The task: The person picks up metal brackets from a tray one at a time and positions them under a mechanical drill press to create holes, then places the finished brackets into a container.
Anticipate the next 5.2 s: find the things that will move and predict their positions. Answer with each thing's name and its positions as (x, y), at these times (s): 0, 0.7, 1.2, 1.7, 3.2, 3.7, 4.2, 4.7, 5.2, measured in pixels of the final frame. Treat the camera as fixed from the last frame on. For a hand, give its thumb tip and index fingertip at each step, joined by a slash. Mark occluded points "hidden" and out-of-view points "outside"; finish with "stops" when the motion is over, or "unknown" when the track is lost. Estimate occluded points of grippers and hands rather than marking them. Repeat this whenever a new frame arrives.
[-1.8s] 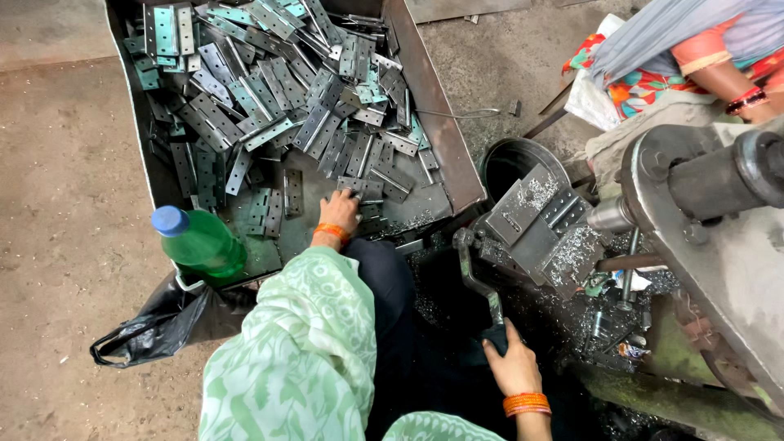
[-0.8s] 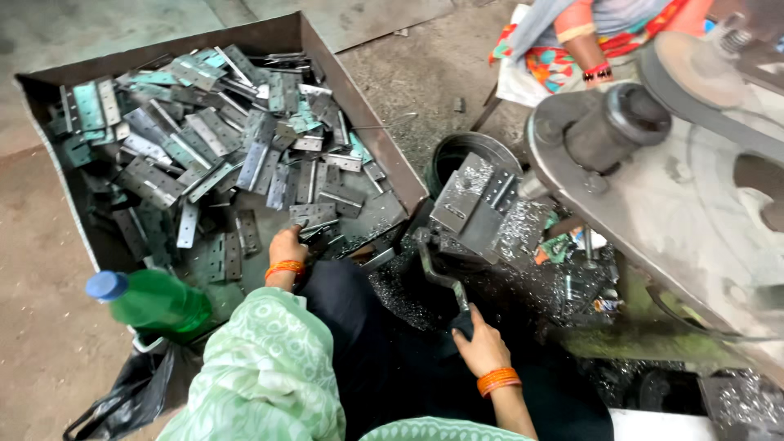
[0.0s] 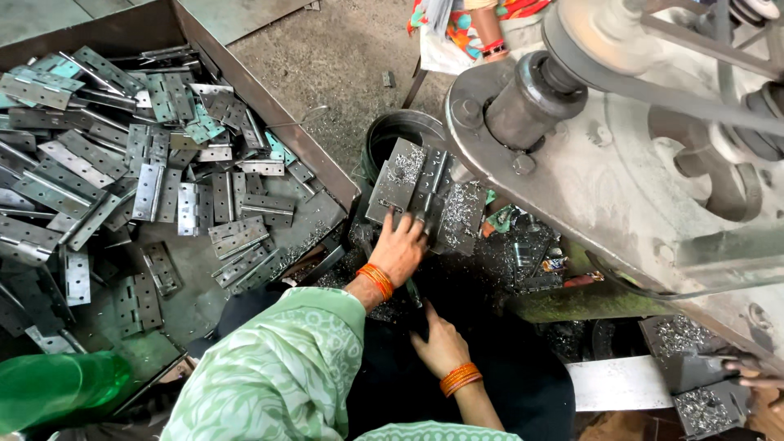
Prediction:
bent metal lever with black grip: (414, 296) (408, 295) (408, 298) (404, 305) (409, 297) (408, 309) (408, 312) (413, 295) (413, 303)
steel hinge bracket with holes: (435, 174) (428, 164) (428, 164) (424, 165) (432, 158) (432, 155) hidden hidden hidden
steel hinge bracket with holes: (425, 212) (424, 202) (426, 201) (426, 200) (432, 195) (432, 192) (436, 186) (436, 178) (439, 177)
left hand: (419, 249)/(422, 230) (411, 236)/(408, 228) (408, 235)/(406, 227) (410, 233)/(408, 223) (414, 225)/(413, 220) (413, 225)/(414, 214) (420, 212)/(420, 206) stops
right hand: (410, 333)/(427, 295) (406, 335)/(422, 298) (405, 336)/(420, 305) (398, 341)/(415, 309) (407, 337)/(423, 301) (402, 344)/(419, 312) (401, 351)/(419, 318) (416, 330)/(430, 298) (410, 343)/(427, 306)

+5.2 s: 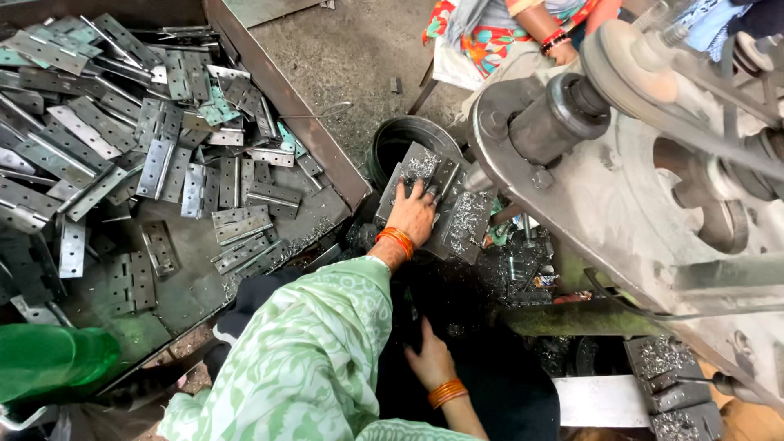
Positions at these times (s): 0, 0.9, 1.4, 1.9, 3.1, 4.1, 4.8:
bent metal lever with black grip: (412, 306) (423, 303) (421, 297) (420, 298) (422, 292) (406, 312) (409, 309)
steel hinge bracket with holes: (448, 183) (457, 185) (440, 222) (440, 241) (440, 214) (438, 209) (444, 197)
left hand: (427, 215)/(427, 206) (439, 210)/(442, 195) (418, 258)/(416, 248) (428, 253)/(434, 239) (423, 245)/(423, 234) (420, 241)/(420, 229) (428, 222)/(428, 213)
right hand: (406, 346)/(424, 310) (420, 340)/(439, 306) (417, 336)/(437, 302) (418, 333)/(436, 305) (432, 311)/(443, 282) (396, 354)/(419, 320) (403, 350)/(424, 314)

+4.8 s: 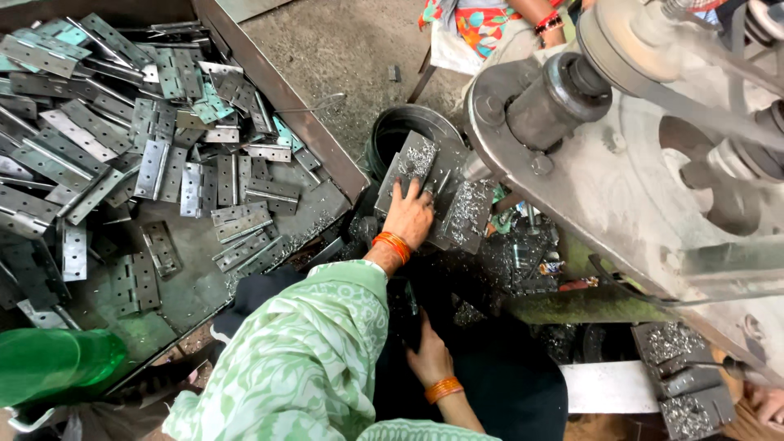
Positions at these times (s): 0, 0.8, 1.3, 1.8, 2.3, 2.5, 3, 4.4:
bent metal lever with black grip: (410, 301) (415, 292) (410, 304) (411, 279) (412, 278) (414, 280) (410, 285) (414, 293)
steel hinge bracket with holes: (243, 251) (243, 251) (243, 251) (243, 251) (248, 248) (258, 246) (247, 250) (249, 239)
left hand: (426, 214)/(426, 204) (425, 214)/(423, 207) (419, 206)/(422, 185) (225, 266)/(221, 248) (263, 261)/(264, 247) (255, 253)/(254, 239) (238, 262)/(235, 237) (241, 254)/(235, 233)
right hand: (406, 342)/(425, 306) (415, 329)/(430, 295) (403, 345)/(422, 309) (418, 322)/(432, 288) (420, 318)/(432, 284) (422, 323)/(433, 289) (418, 330)/(430, 295) (414, 341)/(430, 302)

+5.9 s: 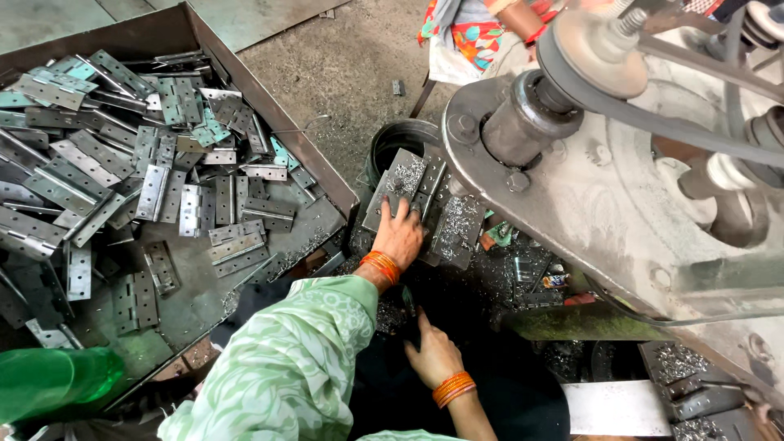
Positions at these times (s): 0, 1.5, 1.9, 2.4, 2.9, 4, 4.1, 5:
bent metal lever with black grip: (408, 303) (401, 313) (406, 298) (400, 314) (411, 297) (391, 298) (391, 298) (406, 319)
steel hinge bracket with holes: (421, 213) (434, 191) (433, 191) (435, 188) (429, 222) (423, 236) (416, 231) (433, 206)
left hand: (414, 236)/(411, 228) (422, 215)/(420, 209) (420, 222)/(419, 214) (421, 218)/(422, 207) (408, 258)/(404, 252) (378, 226)/(381, 208) (363, 219)/(367, 191) (414, 239)/(414, 229)
right hand: (405, 344)/(422, 303) (395, 354)/(415, 315) (408, 337)/(422, 303) (394, 359)/(414, 318) (408, 339)/(427, 299) (421, 259)/(432, 239) (421, 265)/(429, 241) (397, 360)/(420, 320)

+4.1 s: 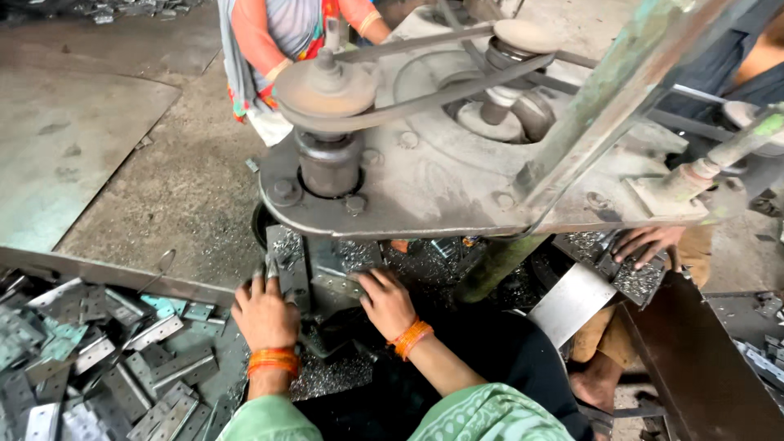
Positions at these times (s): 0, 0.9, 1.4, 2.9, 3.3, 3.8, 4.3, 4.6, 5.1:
bent metal lever with black grip: (355, 343) (385, 348) (381, 334) (384, 350) (368, 344) stops
steel hinge bracket with holes: (333, 279) (337, 247) (339, 237) (330, 226) (324, 245) stops
steel hinge bracket with holes: hidden hidden hidden hidden hidden (243, 383) (248, 380) (248, 381) (214, 366)
left hand: (292, 295)/(279, 270) (348, 278)/(343, 270) (347, 265)/(343, 257) (349, 255)/(343, 250) (254, 316)/(242, 303) (253, 396)/(245, 385) (247, 398)/(237, 389) (246, 400)/(237, 391) (212, 381)/(201, 361)
right hand: (365, 298)/(356, 275) (402, 386)/(399, 339) (405, 374)/(401, 330) (405, 384)/(400, 339) (398, 366)/(391, 330) (398, 368)/(390, 330) (403, 361)/(394, 323) (402, 363)/(393, 325) (401, 368)/(391, 328)

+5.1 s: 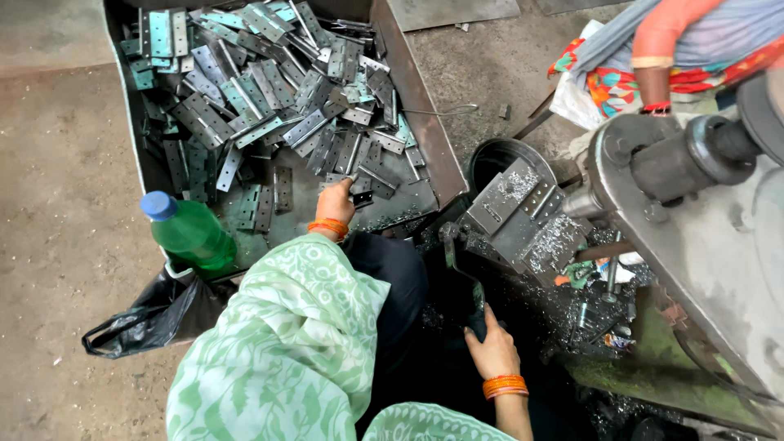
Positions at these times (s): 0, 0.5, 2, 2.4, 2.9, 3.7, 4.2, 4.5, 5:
bent metal lever with black grip: (474, 288) (472, 288) (465, 296) (467, 293) (459, 303) (468, 294) (481, 287) stops
steel hinge bracket with holes: (543, 202) (543, 202) (546, 175) (549, 174) hidden hidden hidden hidden hidden
steel hinge bracket with holes: (355, 191) (495, 221) (519, 211) (522, 206) (525, 194) (532, 197) (509, 231) (515, 238) (526, 244)
left hand: (345, 198)/(352, 180) (488, 207)/(500, 185) (504, 228)/(502, 224) (502, 229)/(501, 223) (503, 224)/(503, 218) (508, 222)/(514, 210) (480, 256)/(484, 246) (494, 252)/(499, 240) (515, 226)/(522, 218)
right hand: (466, 331)/(486, 301) (460, 327)/(482, 296) (451, 334)/(477, 303) (452, 335)/(479, 303) (440, 340)/(470, 309) (452, 335)/(479, 303) (466, 325)/(491, 294) (467, 327)/(488, 300) (523, 274)/(544, 259)

